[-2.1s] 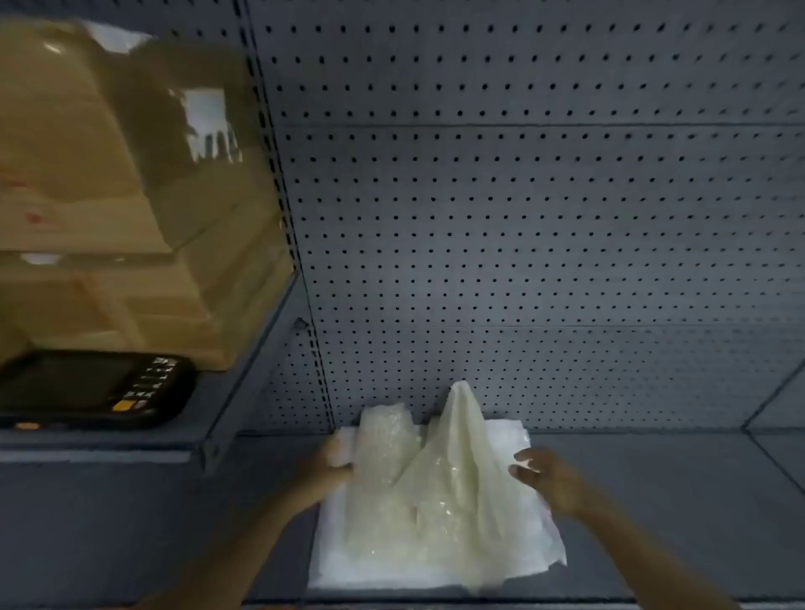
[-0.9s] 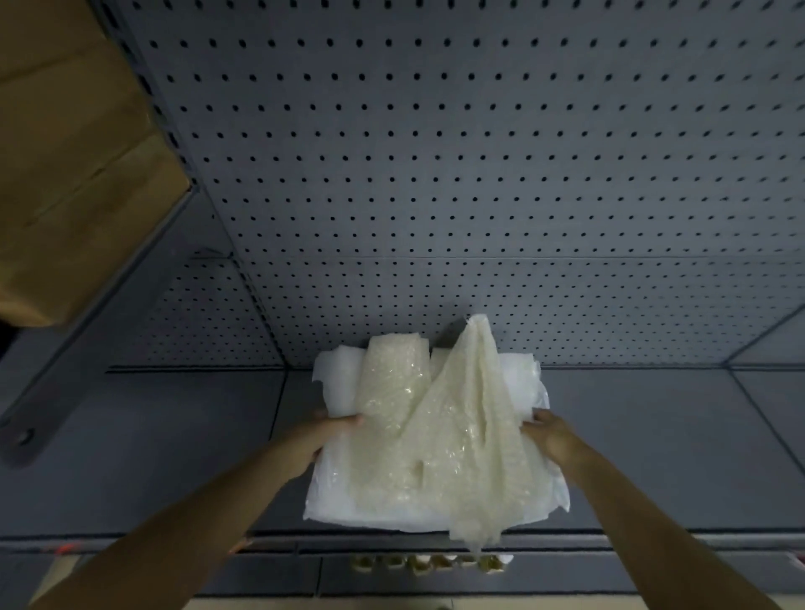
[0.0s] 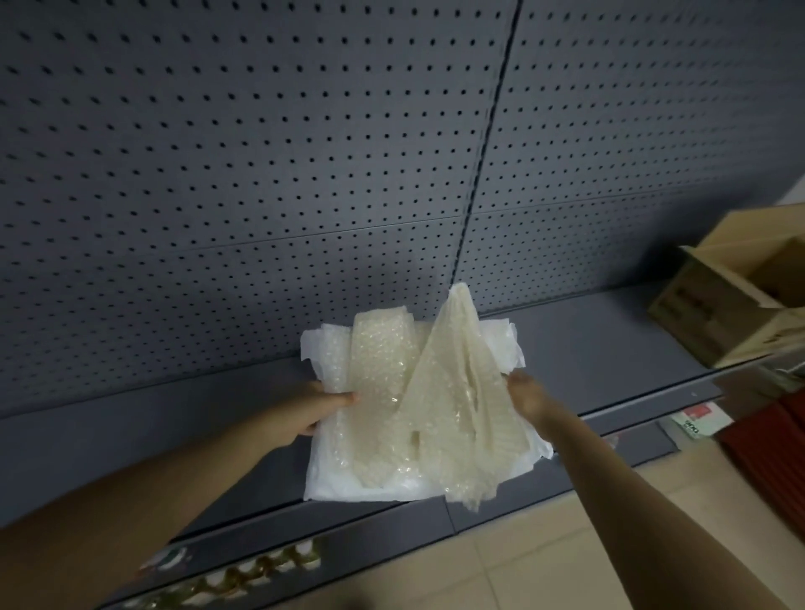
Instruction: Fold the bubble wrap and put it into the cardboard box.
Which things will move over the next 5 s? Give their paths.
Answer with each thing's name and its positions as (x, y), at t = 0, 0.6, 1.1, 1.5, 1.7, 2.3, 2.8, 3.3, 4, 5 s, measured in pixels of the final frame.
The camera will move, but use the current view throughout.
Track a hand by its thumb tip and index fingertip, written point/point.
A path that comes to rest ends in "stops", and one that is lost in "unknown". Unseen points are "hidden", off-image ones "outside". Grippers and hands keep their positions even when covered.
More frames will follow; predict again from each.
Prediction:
crumpled yellowish bubble wrap: (459, 400) (595, 354) (647, 330) (644, 328) (653, 325) (674, 334) (736, 314) outside outside (797, 305)
yellowish bubble wrap strip: (380, 387) (527, 340) (588, 326) stops
large white bubble wrap sheet: (421, 447) (550, 388) (607, 372) stops
left hand: (362, 394)/(358, 389) (527, 340)/(513, 338) (589, 326)/(568, 331) (565, 324)/(529, 303) (619, 301)/(616, 310) (656, 325)/(619, 319) (702, 302)/(715, 311) outside outside (767, 309)/(758, 310)
right hand: (497, 369)/(499, 379) (616, 335)/(613, 342) (666, 314)/(665, 318) (671, 294)/(661, 308) (651, 298)/(647, 298) (672, 319)/(657, 310) (716, 313)/(689, 298) outside outside outside/(798, 298)

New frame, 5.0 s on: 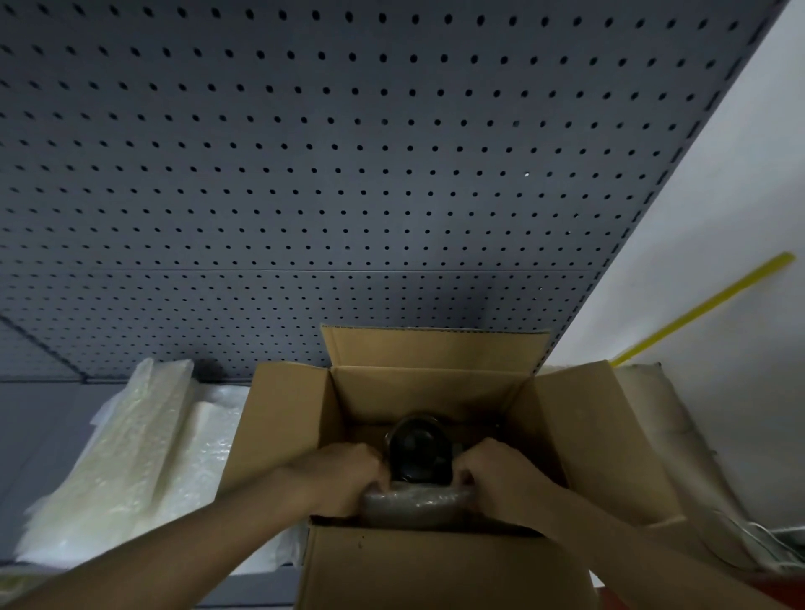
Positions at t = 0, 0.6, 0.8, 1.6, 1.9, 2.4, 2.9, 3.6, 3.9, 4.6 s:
crumpled yellowish bubble wrap: (421, 504) (406, 502) (393, 508) stops
clear bubble wrap sheet: hidden hidden hidden (181, 471) (181, 471) (186, 473) (16, 462) outside outside outside
yellowish bubble wrap strip: (123, 453) (123, 453) (123, 453) (131, 448) (140, 449) (145, 448) (99, 458) (111, 439) stops
left hand: (373, 494)/(386, 488) (352, 463)/(377, 441) (289, 424)/(308, 414) (114, 451)/(109, 431) (107, 459)/(107, 436) (110, 456)/(108, 435) (84, 425)/(95, 396) (70, 414)/(131, 391) (88, 417)/(122, 399) (71, 403)/(81, 424)
right hand: (459, 487)/(450, 489) (445, 475)/(438, 468) (399, 447)/(394, 443) (114, 453)/(160, 445) (194, 449)/(220, 436) (218, 475)/(233, 447) (134, 430)/(125, 402) (111, 435)/(150, 383) (11, 470)/(76, 393) (113, 430)/(198, 385)

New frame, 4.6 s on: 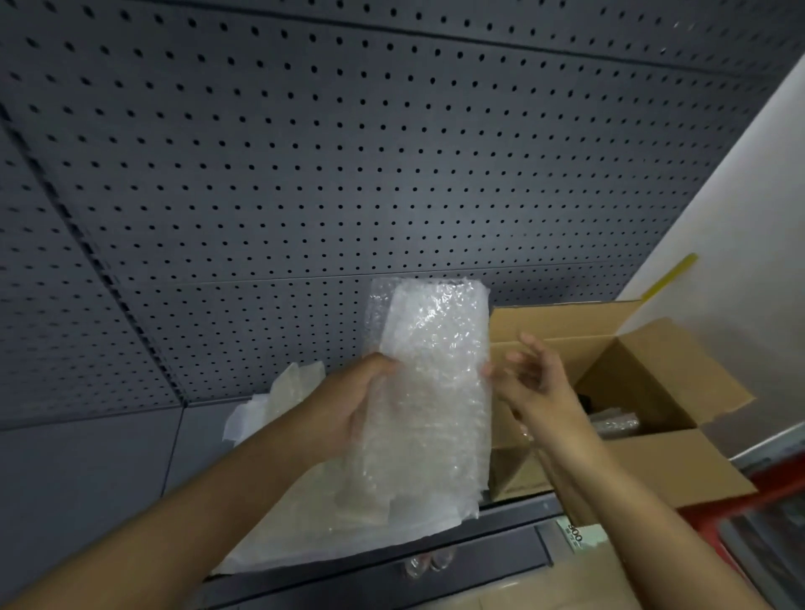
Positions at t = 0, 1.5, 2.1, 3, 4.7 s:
clear bubble wrap sheet: (428, 392) (537, 409) (526, 440) (519, 409) (519, 409)
yellowish bubble wrap strip: (296, 409) (296, 409) (296, 409) (296, 409) (531, 369)
left hand: (405, 362)/(421, 375) (521, 365)/(528, 344) (521, 398)/(521, 392) (486, 375)/(470, 377) (441, 369)/(432, 299)
right hand: (481, 365)/(501, 336) (563, 421)/(534, 405) (561, 436)/(536, 439) (575, 389)/(565, 389) (585, 378)/(568, 342)

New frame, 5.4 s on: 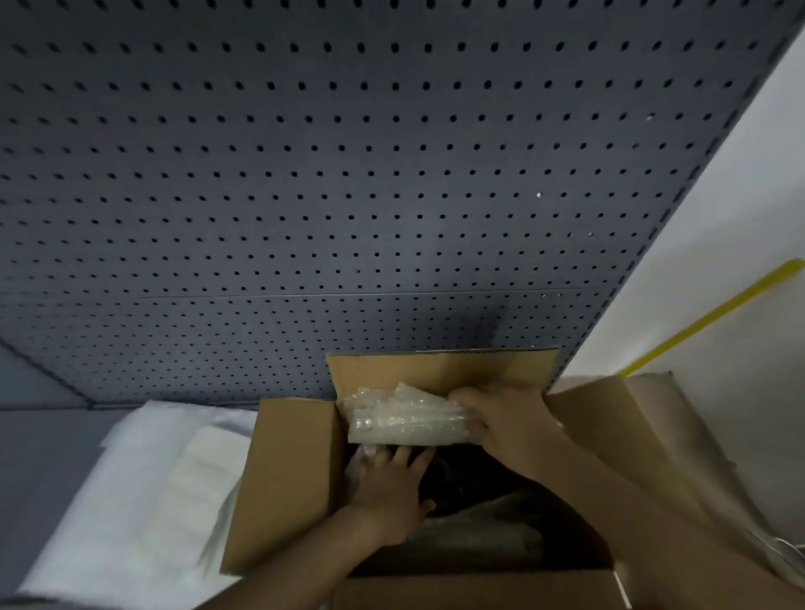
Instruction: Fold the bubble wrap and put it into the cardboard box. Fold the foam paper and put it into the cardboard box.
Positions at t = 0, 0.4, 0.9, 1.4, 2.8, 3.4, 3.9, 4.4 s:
yellowish bubble wrap strip: (409, 419) (391, 443) (387, 450) (394, 445) (421, 440) stops
white foam paper: (199, 497) (199, 497) (199, 497) (199, 497) (56, 446) (181, 518) (433, 493) (502, 423)
left hand: (435, 497)/(432, 437) (413, 515)/(428, 452) (407, 510)/(423, 452) (317, 454)/(341, 437) (6, 447)/(54, 396) (110, 414)/(190, 449) (420, 478)/(424, 411) (450, 510)/(462, 446)
right hand: (467, 418)/(448, 399) (440, 428)/(425, 422) (432, 440)/(434, 446) (431, 442)/(422, 437) (99, 441)/(140, 420) (151, 524)/(170, 497) (486, 481)/(485, 440) (513, 442)/(524, 395)

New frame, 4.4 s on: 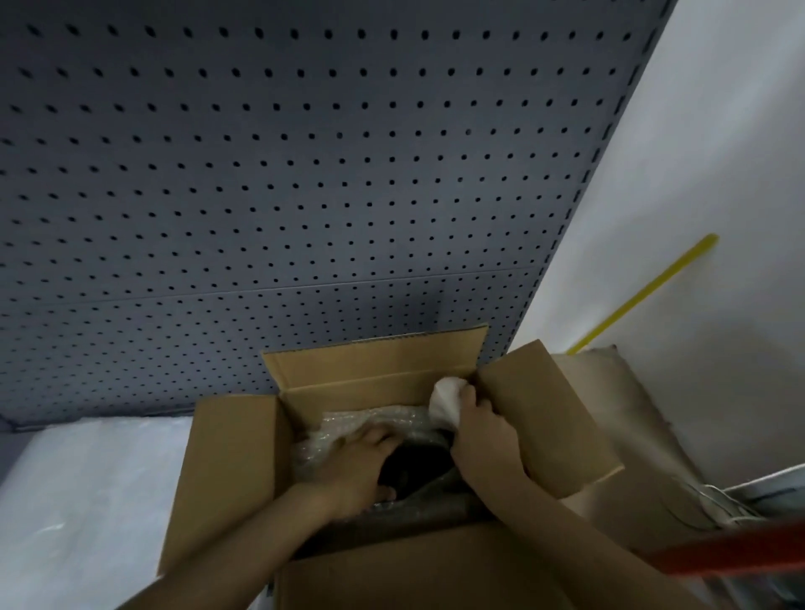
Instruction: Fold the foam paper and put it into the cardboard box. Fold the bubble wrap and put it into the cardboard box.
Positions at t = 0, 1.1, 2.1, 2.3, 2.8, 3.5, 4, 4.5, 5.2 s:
white foam paper: (448, 402) (442, 424) (445, 426) stops
folded clear bubble wrap: hidden (48, 524) (48, 524) (48, 524) (68, 518) outside outside (62, 535) outside
left hand: (399, 490)/(409, 428) (393, 488)/(414, 433) (390, 484)/(402, 430) (279, 464)/(299, 443) (26, 516)/outside outside outside (4, 499)/(61, 442) outside/(378, 529)
right hand: (456, 419)/(465, 374) (449, 425)/(445, 417) (442, 399)/(439, 378) (423, 398)/(432, 402) (17, 515)/outside outside/(18, 498) outside (46, 564)/(100, 468) (456, 564)/(431, 587)

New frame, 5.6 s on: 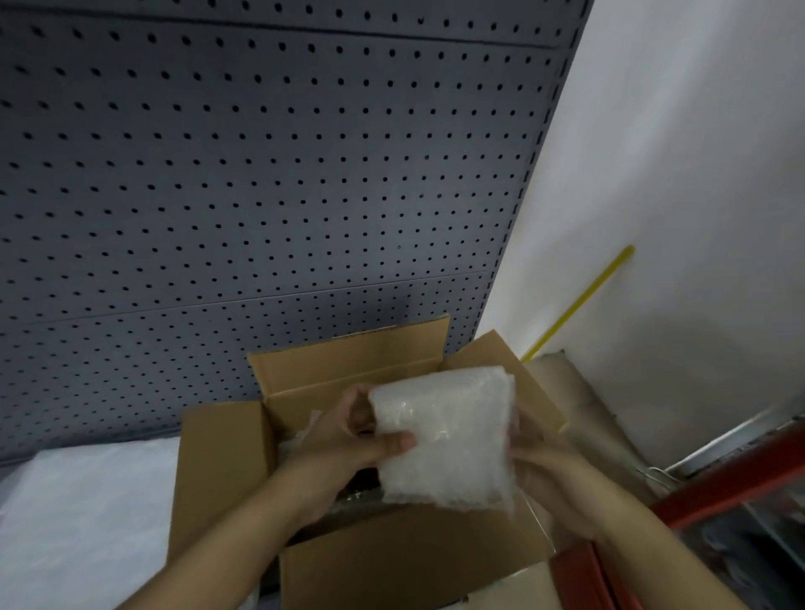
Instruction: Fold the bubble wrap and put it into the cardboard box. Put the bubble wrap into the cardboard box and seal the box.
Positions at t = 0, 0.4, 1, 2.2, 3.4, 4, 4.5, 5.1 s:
folded clear bubble wrap: (445, 438) (449, 423) (456, 405) (424, 473) (431, 474) (458, 453) stops
large white bubble wrap sheet: (94, 522) (94, 522) (94, 522) (94, 522) (94, 522) (94, 522) (94, 522) (85, 587)
left hand: (420, 448)/(398, 398) (425, 420)/(398, 379) (472, 473)/(465, 464) (450, 519)/(445, 498) (401, 460)/(394, 421) (33, 492)/(50, 450) outside/(2, 565) outside
right hand: (497, 456)/(465, 391) (477, 447)/(452, 392) (489, 382)/(479, 370) (431, 448)/(422, 437) (429, 437)/(417, 432) (119, 514)/(139, 532) (139, 592)/(167, 553) (129, 608)/(161, 575)

